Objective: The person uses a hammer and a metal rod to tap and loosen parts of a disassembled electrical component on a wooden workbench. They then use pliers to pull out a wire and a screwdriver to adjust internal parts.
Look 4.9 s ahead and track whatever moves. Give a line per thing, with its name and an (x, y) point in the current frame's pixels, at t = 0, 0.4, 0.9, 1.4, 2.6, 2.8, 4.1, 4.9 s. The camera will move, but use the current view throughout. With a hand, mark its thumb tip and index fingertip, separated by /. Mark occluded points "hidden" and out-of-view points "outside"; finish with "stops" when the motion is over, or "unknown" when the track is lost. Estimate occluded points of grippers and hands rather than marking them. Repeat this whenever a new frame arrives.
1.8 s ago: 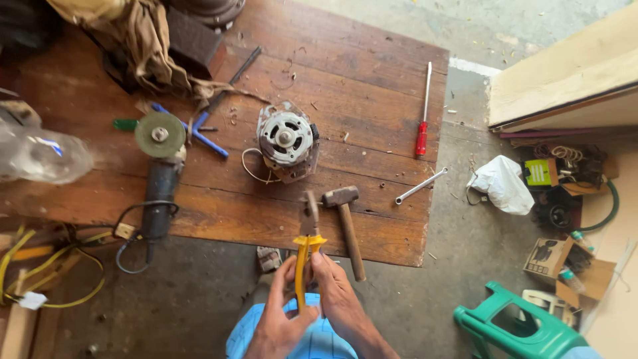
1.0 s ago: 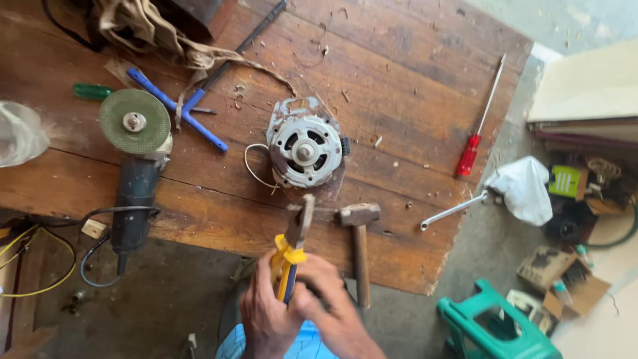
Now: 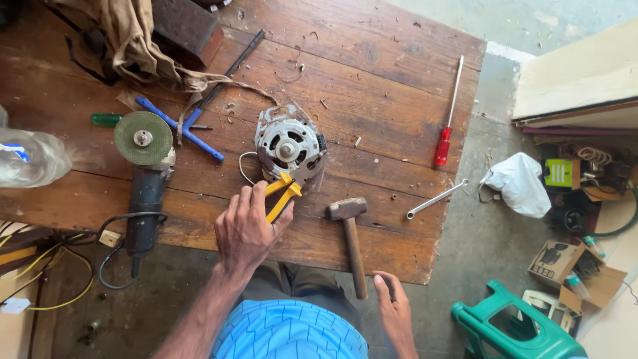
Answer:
yellow-handled pliers: (290, 183) (291, 186) (292, 184) (291, 185) (292, 197) (291, 197) (295, 199) (306, 202)
wooden-handled hammer: (351, 234) (351, 234) (351, 234) (351, 234) (350, 229) (350, 230) (345, 221) (394, 249)
metal electric motor: (290, 150) (290, 150) (290, 150) (290, 150) (290, 150) (290, 150) (290, 150) (305, 164)
left hand: (294, 205)/(264, 185) (296, 206)/(265, 187) (296, 206)/(267, 186) (295, 206)/(268, 186) (292, 222)/(266, 196) (293, 218)/(266, 198) (289, 216)/(267, 198) (295, 221)/(278, 198)
right hand: (379, 278)/(375, 273) (375, 275)/(372, 271) (372, 275)/(369, 272) (371, 276)/(366, 273) (350, 257)/(361, 247) (349, 257)/(361, 248) (340, 256)/(352, 259) (379, 280)/(381, 287)

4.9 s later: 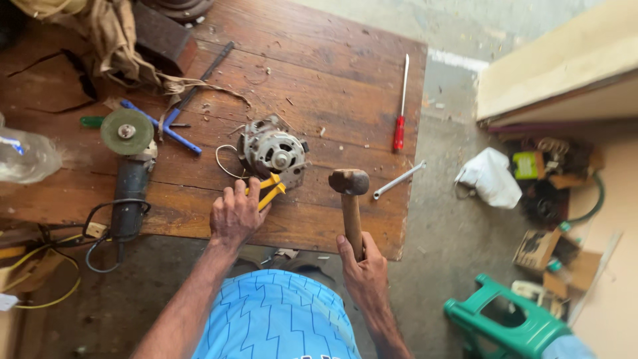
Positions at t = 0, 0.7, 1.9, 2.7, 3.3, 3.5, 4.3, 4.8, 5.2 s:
yellow-handled pliers: (277, 183) (273, 178) (278, 181) (233, 193) (230, 229) (270, 226) (299, 160) (288, 142) (286, 141)
wooden-handled hammer: (351, 207) (369, 225) (351, 198) (370, 225) (352, 216) stops
metal electric motor: (275, 153) (265, 151) (271, 151) (244, 138) (272, 141) stops
left hand: (269, 203)/(251, 180) (267, 200)/(252, 180) (270, 192)/(256, 176) (248, 211)/(221, 201) (241, 244)/(215, 233) (276, 245)/(256, 230) (290, 180)/(278, 153) (283, 162)/(267, 134) (281, 162)/(263, 133)
right hand: (340, 237)/(345, 246) (361, 253)/(359, 262) (348, 232)/(349, 234) (362, 250)/(367, 254) (350, 238)/(362, 229) (308, 235)/(308, 229) (344, 238)/(334, 234) (372, 240)/(363, 234) (369, 235)/(367, 234)

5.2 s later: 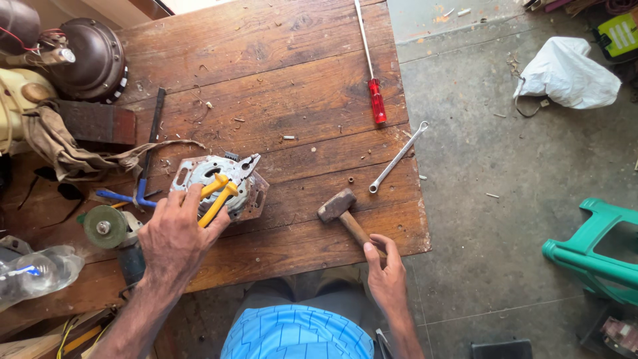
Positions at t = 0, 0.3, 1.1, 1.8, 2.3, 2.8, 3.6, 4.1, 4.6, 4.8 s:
yellow-handled pliers: (226, 184) (225, 184) (231, 190) (208, 184) (196, 185) (200, 191) (194, 199) (200, 198) (184, 194) (135, 185)
wooden-handled hammer: (351, 223) (351, 223) (320, 180) (340, 207) (330, 227) (307, 224) (248, 201) (212, 171) (257, 195) (306, 199)
metal electric motor: (219, 186) (219, 186) (217, 190) (204, 201) (203, 197) (200, 197) (192, 198) (194, 199) (197, 201) (180, 211)
left hand: (228, 211)/(198, 189) (226, 212)/(198, 190) (237, 216)/(205, 193) (214, 208)/(183, 187) (204, 208)/(177, 195) (208, 211)/(184, 202) (208, 219)/(181, 214) (212, 219)/(182, 210) (184, 223)/(159, 198) (150, 217)/(145, 219)
right hand: (369, 243)/(374, 237) (360, 245)/(377, 230) (301, 226)/(307, 226) (326, 237)/(328, 246) (317, 255)/(317, 262) (294, 253)/(298, 264) (248, 234)/(267, 233) (216, 224)/(236, 224) (251, 232)/(268, 234) (299, 230)/(316, 231)

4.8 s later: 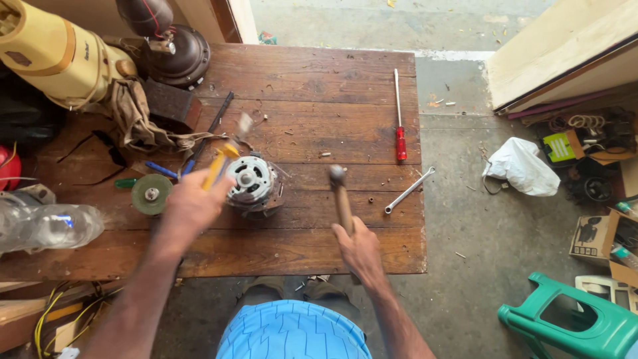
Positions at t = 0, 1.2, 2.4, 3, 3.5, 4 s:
yellow-handled pliers: (228, 153) (350, 163) (345, 149) stops
wooden-handled hammer: (343, 201) (349, 222) (333, 204) (334, 217) (356, 225) (348, 212)
metal electric motor: (252, 183) (249, 173) (255, 181) (260, 184) (257, 187) (235, 211)
thin rusty metal rod: hidden (361, 136) (341, 115) stops
left hand: (231, 181)/(220, 184) (271, 203)/(245, 165) (272, 199)/(229, 168) (270, 211)/(229, 174) (271, 211)/(229, 176) (255, 243)/(207, 217)
right hand: (335, 225)/(344, 231) (340, 168)/(355, 158) (329, 220)/(332, 223) (322, 239)/(326, 236) (356, 250)/(365, 243) (283, 200)/(289, 195)

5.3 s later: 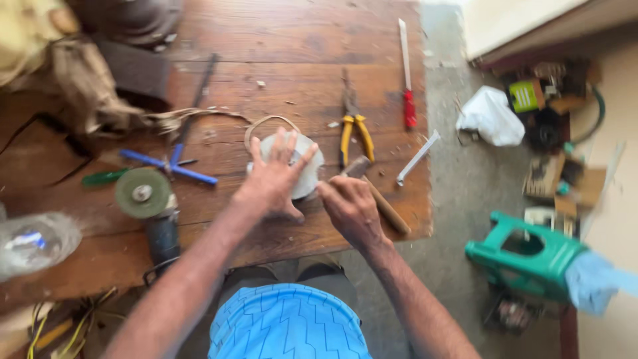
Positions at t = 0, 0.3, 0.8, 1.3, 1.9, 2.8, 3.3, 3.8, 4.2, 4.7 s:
wooden-handled hammer: (375, 195) (372, 190) (365, 190) (474, 198) (393, 185) (361, 204) (375, 192) (378, 198) stops
metal electric motor: (289, 168) (297, 173) (295, 173) (309, 138) (292, 154) (233, 212) (233, 212) (233, 212) (228, 208) (261, 217)
left hand: (297, 223)/(316, 145) (287, 218)/(326, 147) (300, 209)/(310, 140) (327, 176)/(317, 100) (317, 188)/(294, 114) (232, 253)/(191, 254) (201, 268)/(183, 263) (192, 203)/(179, 196) (212, 186)/(205, 200) (243, 189)/(243, 187)
right hand: (328, 200)/(323, 184) (373, 216)/(393, 199) (368, 217)/(376, 217) (420, 230)/(410, 237) (370, 212)/(371, 226) (356, 240)/(361, 247) (386, 219)/(398, 216) (376, 243)/(386, 229) (264, 260)/(274, 257) (263, 254)/(278, 254)

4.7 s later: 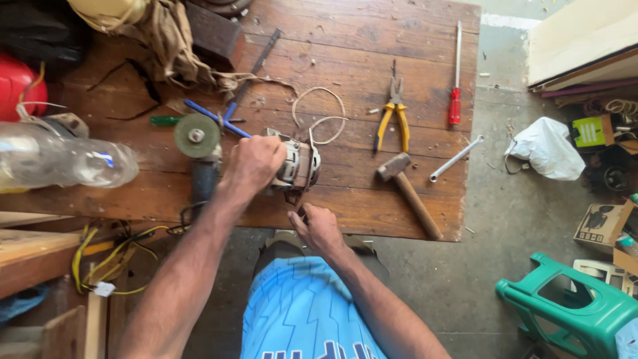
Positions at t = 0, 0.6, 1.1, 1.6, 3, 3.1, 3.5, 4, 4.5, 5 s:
metal electric motor: (292, 165) (383, 177) (383, 177) (383, 177) (360, 173) (351, 173) (336, 165) (308, 179) (302, 183) (296, 184)
red-handled screwdriver: (457, 88) (457, 88) (457, 88) (457, 88) (457, 88) (457, 88) (457, 88) (449, 124) (385, 195) (366, 173)
left hand: (281, 145)/(280, 145) (343, 209)/(325, 217) (322, 251)/(308, 256) (344, 209)/(313, 178) (334, 195)/(296, 148) (325, 190)/(286, 150) (310, 184)/(278, 148) (294, 194)/(260, 167) (271, 158)/(272, 159) (272, 159)/(270, 157)
right hand: (286, 211)/(300, 216) (531, 254)/(527, 241) (473, 349)/(458, 311) (508, 251)/(508, 234) (427, 216)/(428, 210) (417, 205)/(423, 194) (445, 122)/(456, 110) (446, 133)/(446, 135) (396, 206)/(387, 189) (370, 184)/(367, 172)

